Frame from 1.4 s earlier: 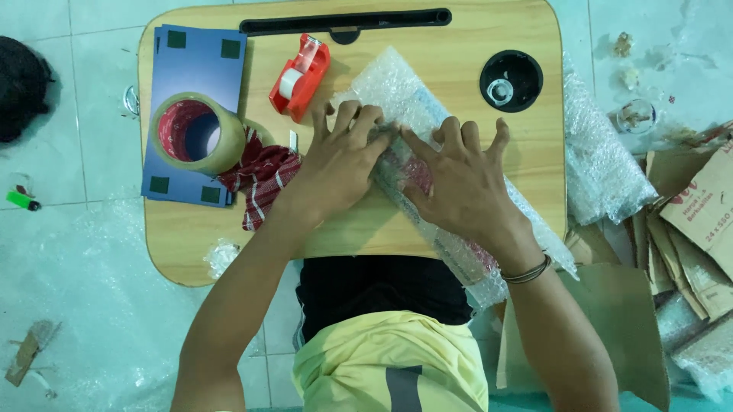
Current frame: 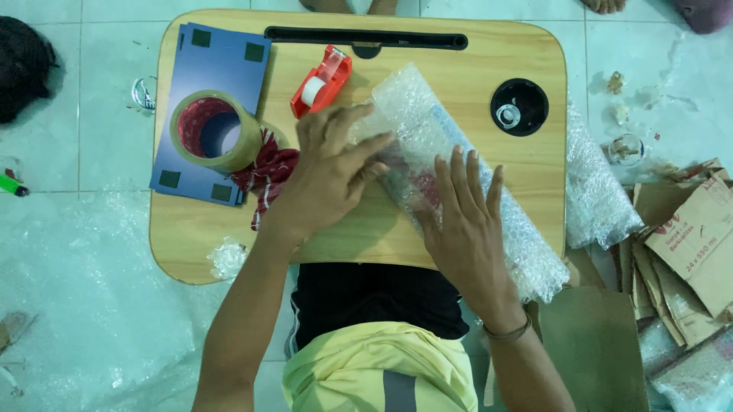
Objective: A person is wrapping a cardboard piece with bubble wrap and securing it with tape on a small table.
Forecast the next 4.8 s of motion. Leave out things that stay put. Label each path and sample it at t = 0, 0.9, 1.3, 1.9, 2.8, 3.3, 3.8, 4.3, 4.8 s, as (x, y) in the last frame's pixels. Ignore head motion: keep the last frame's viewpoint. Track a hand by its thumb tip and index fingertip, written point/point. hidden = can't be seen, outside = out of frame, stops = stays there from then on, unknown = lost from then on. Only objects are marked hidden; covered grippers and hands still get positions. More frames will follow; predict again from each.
red tape dispenser: (322, 82) (341, 80) (356, 90) (363, 92) (371, 109) (374, 115) (373, 116) (371, 114) (316, 73)
bubble-wrapped cardboard piece: (458, 189) (439, 202) stops
left hand: (387, 165)/(393, 137) (326, 113)/(320, 54) (329, 118)/(341, 72) (336, 112)/(359, 80) (345, 117)/(362, 85) (349, 122)/(363, 92) (344, 120)/(363, 92) (338, 119)/(363, 92) (323, 95)/(293, 56)
right hand: (408, 202)/(438, 155) (438, 210)/(471, 146) (363, 116)/(365, 65) (373, 108)/(388, 106) (417, 112)/(423, 110) (417, 120)/(420, 118) (414, 121)/(419, 118) (416, 115)/(420, 119) (440, 107)/(433, 93)

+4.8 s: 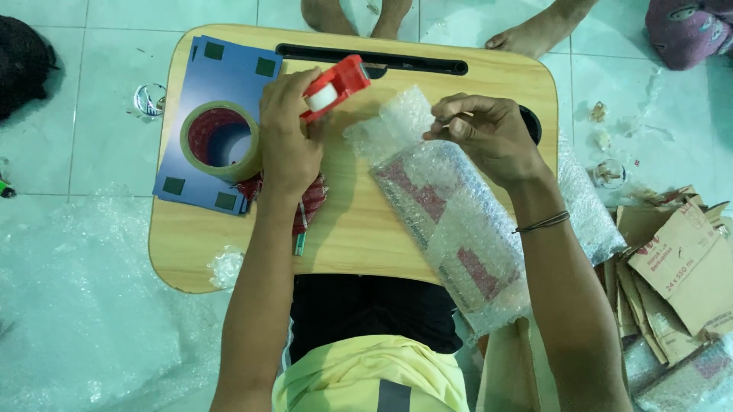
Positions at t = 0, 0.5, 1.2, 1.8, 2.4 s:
left hand: (340, 110)/(317, 72) (328, 130)/(313, 77) (406, 171)/(421, 166) (396, 153)/(406, 157) (459, 203)/(468, 203)
right hand: (455, 127)/(448, 114) (458, 149)/(463, 77) (453, 154)/(436, 123) (478, 161)/(485, 118) (478, 234)/(477, 200)

